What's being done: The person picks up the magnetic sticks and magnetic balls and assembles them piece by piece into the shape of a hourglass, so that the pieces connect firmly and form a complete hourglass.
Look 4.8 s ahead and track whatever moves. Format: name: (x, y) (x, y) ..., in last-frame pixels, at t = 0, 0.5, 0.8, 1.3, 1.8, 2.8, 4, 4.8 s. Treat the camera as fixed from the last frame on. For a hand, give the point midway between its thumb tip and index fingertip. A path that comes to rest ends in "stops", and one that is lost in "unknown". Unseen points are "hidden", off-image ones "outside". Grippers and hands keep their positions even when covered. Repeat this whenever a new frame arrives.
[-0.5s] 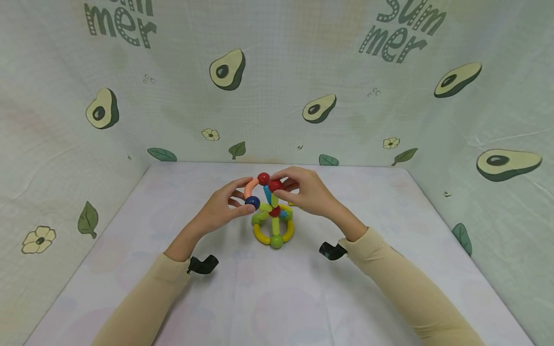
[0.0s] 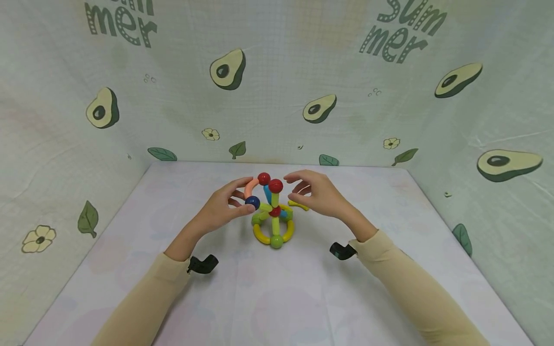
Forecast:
red magnetic ball: (275, 185) (275, 185) (275, 185) (275, 185) (275, 185) (275, 185) (280, 186) (293, 185)
yellow curved magnetic stick: hidden hidden hidden (287, 204) (295, 206) (288, 168) (278, 162) (283, 165)
right hand: (288, 190) (286, 200) (282, 203) (289, 203) (297, 206) (288, 169) (276, 163) (282, 167)

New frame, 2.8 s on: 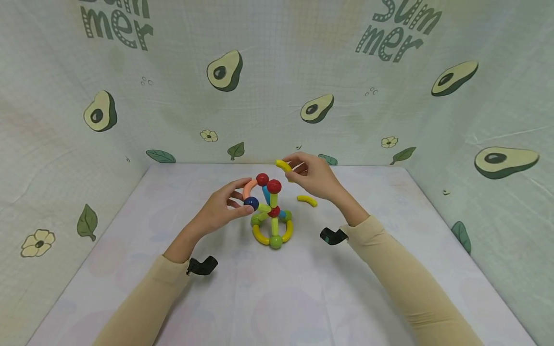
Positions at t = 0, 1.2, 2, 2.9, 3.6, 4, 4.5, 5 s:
red magnetic ball: (274, 186) (278, 186) (291, 185) (294, 187) (294, 186) (291, 180) (290, 180) (285, 179)
yellow curved magnetic stick: (286, 168) (276, 163) (280, 166) (279, 175) (279, 175) (274, 174) (273, 174) (268, 176)
right hand: (286, 169) (274, 163) (280, 168) (280, 177) (287, 182) (284, 181) (283, 180) (277, 181)

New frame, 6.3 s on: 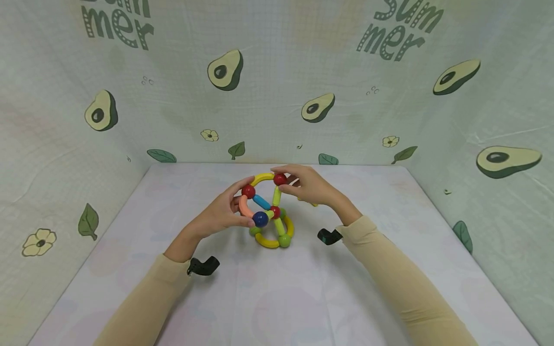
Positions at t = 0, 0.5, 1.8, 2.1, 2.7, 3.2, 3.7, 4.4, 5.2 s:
magnetic stick and ball hourglass structure: (272, 212) (273, 213) (273, 212) (273, 212) (274, 212) (277, 213) (285, 210) (286, 208) (288, 204)
red magnetic ball: (280, 179) (280, 179) (280, 179) (281, 179) (282, 180) (286, 181) (295, 179) (299, 178) (302, 175)
yellow curved magnetic stick: (262, 177) (263, 177) (263, 177) (263, 177) (265, 177) (269, 177) (277, 175) (282, 173) (286, 169)
yellow curved magnetic stick: (313, 204) (313, 204) (306, 192) (302, 189) (298, 187) (299, 192) (308, 192) stops
left hand: (256, 200) (257, 201) (256, 201) (257, 201) (260, 201) (265, 200) (274, 196) (280, 191) (285, 186)
right hand: (277, 181) (299, 189) (304, 193) (299, 188) (296, 183) (296, 184) (302, 183) (304, 182) (307, 177)

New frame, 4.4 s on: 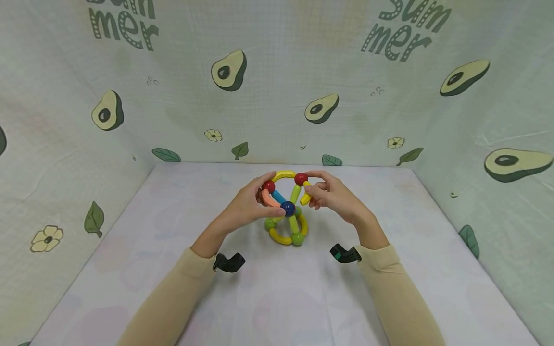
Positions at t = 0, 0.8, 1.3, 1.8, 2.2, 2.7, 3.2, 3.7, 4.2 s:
left hand: (282, 192) (287, 187) stops

